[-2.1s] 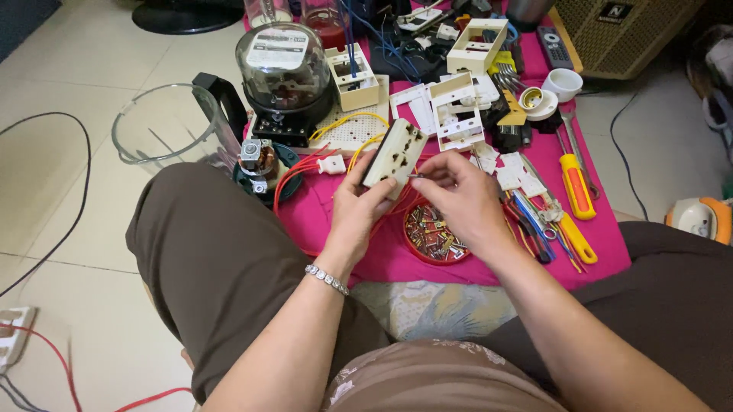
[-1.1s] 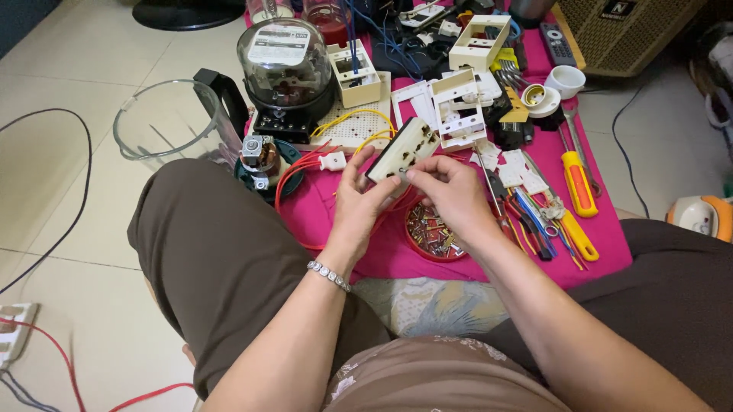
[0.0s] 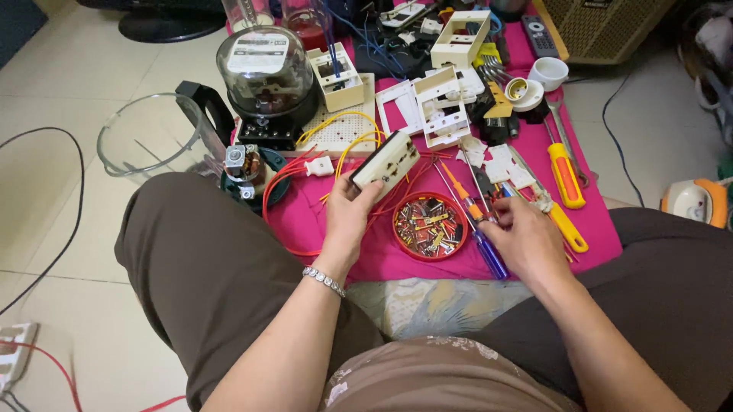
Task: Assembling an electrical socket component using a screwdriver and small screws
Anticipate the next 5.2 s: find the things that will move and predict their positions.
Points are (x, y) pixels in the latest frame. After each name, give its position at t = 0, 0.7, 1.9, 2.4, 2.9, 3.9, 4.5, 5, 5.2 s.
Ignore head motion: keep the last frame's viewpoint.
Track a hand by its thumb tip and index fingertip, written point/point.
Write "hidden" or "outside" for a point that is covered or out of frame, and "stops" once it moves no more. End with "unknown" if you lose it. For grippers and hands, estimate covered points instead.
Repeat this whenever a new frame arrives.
long screwdriver with red handle: (483, 197) (501, 211) (459, 239) (456, 234) (459, 236) (457, 230) (456, 229) (459, 246) (451, 237)
right hand: (483, 229)/(497, 211) (508, 245)/(516, 226) (478, 271)/(476, 251) (487, 257)/(475, 240) (487, 263)/(479, 250) (477, 258)/(476, 245) (480, 263)/(477, 241) (473, 257)/(461, 249) (470, 265)/(460, 238)

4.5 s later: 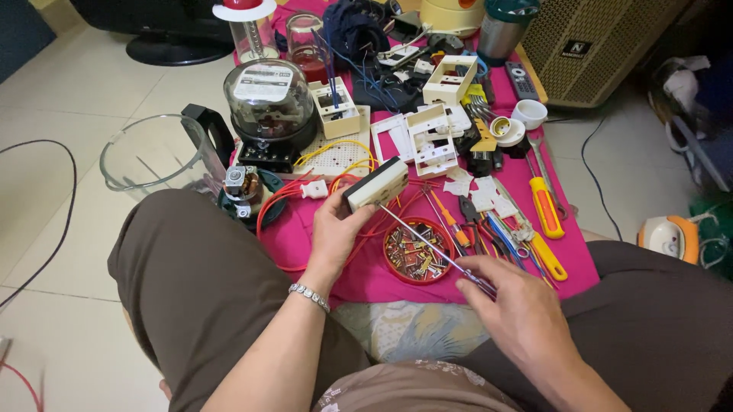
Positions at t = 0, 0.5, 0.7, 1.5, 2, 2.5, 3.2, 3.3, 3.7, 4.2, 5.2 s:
long screwdriver with red handle: (442, 254) (445, 270) (437, 261) (435, 253) (435, 267) (438, 264) (432, 255) (434, 256) (439, 256) (438, 261) (434, 250)
right hand: (465, 288)/(462, 267) (458, 281)/(447, 274) (456, 290)/(447, 264) (457, 282)/(454, 263) (448, 288)/(440, 274) (465, 275)/(444, 271) (451, 286)/(443, 256) (445, 297)/(442, 254) (457, 288)/(445, 259) (463, 279)/(450, 279) (454, 281)/(450, 259)

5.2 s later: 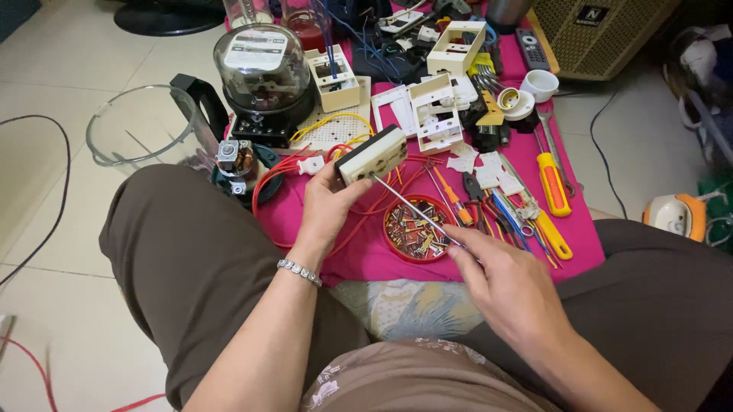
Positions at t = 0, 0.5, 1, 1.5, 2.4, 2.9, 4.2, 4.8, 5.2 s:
long screwdriver with red handle: (436, 225) (436, 236) (428, 229) (421, 224) (422, 228) (416, 238) (418, 216) (423, 232) (420, 235)
right hand: (457, 256)/(452, 235) (463, 239)/(450, 252) (463, 245)/(439, 232) (449, 252)/(444, 227) (443, 257)/(433, 228) (445, 250)/(438, 249) (438, 254)/(417, 218) (437, 236)/(415, 216) (435, 242)/(406, 222)

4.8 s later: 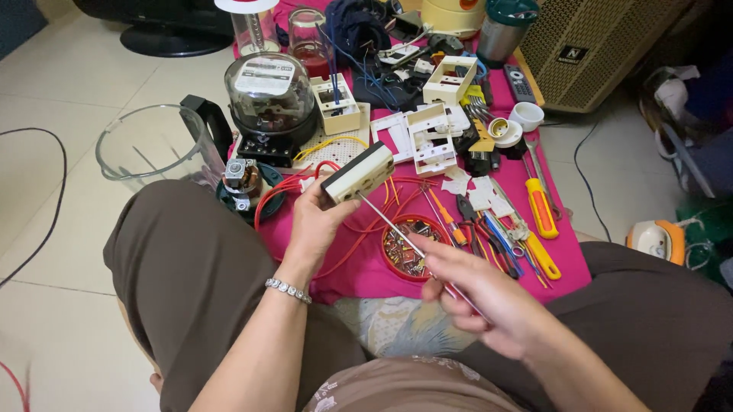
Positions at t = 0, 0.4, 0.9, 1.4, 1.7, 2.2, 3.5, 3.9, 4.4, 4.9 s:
white and black socket block: (359, 174) (358, 175) (315, 167) (329, 157) (379, 190) (434, 210) (530, 209) (499, 205) (494, 208) (492, 216)
long screwdriver with red handle: (421, 254) (419, 256) (467, 200) (494, 216) (487, 207) (495, 188) stops
red wire: (261, 211) (261, 211) (261, 211) (261, 211) (261, 211) (261, 211) (379, 222) (374, 227) (354, 236) (355, 234)
left hand: (354, 208)/(347, 178) (353, 209)/(347, 178) (302, 177)/(302, 179) (334, 180)/(319, 170) (386, 217)/(368, 191) (427, 249)/(418, 207) (376, 225)/(375, 220) (356, 211)/(352, 209) (321, 201)/(299, 182) (315, 202)/(291, 189)
right hand: (431, 258)/(410, 238) (429, 264)/(401, 244) (471, 236)/(464, 226) (498, 248)/(507, 229) (488, 248)/(498, 221) (457, 195)/(435, 202) (557, 193)/(524, 195) (506, 194)/(488, 203) (501, 193)/(484, 204) (498, 201)/(478, 210)

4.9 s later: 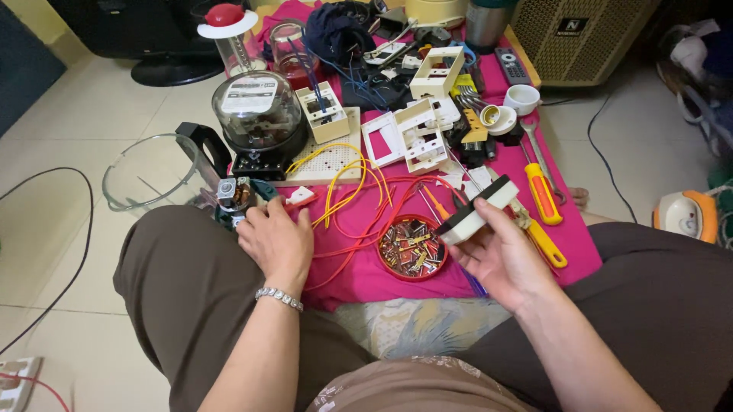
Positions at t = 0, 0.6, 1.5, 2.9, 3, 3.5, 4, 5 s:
white and black socket block: (476, 211) (364, 217) (270, 196) stops
red wire: (349, 240) (311, 254) (376, 245) stops
left hand: (307, 212)/(283, 202) (293, 180)/(295, 172) (371, 224)/(374, 217) (380, 235)/(379, 234) (379, 234)/(377, 232) (374, 225)/(373, 224) (377, 229)/(376, 230) (376, 230)/(376, 232)
right hand: (480, 195)/(465, 205) (342, 228)/(371, 211) (451, 232)/(445, 225) (422, 242)/(420, 236) (424, 241)/(418, 238) (424, 232)/(421, 238) (422, 242)/(419, 226) (420, 249)/(416, 241)

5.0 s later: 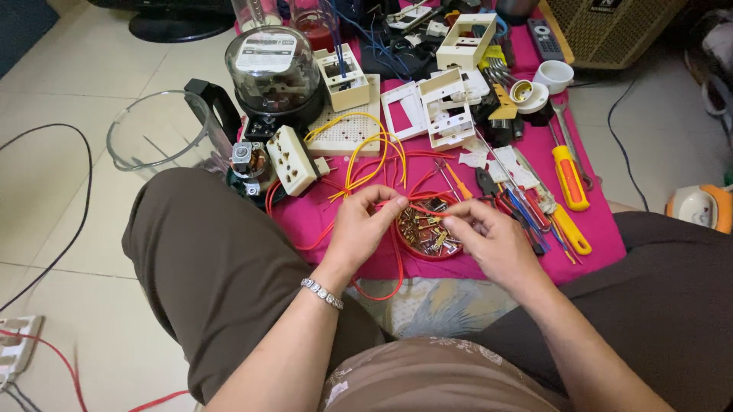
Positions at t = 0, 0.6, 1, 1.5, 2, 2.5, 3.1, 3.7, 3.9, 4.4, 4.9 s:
right hand: (449, 226)/(445, 217) (454, 221)/(450, 238) (476, 195)/(451, 219) (459, 218)/(458, 209) (456, 217)/(455, 203) (463, 209)/(454, 205) (465, 210)/(454, 203) (456, 210)/(455, 207) (464, 205)/(466, 199) (475, 198)/(472, 190) (459, 191)/(459, 183)

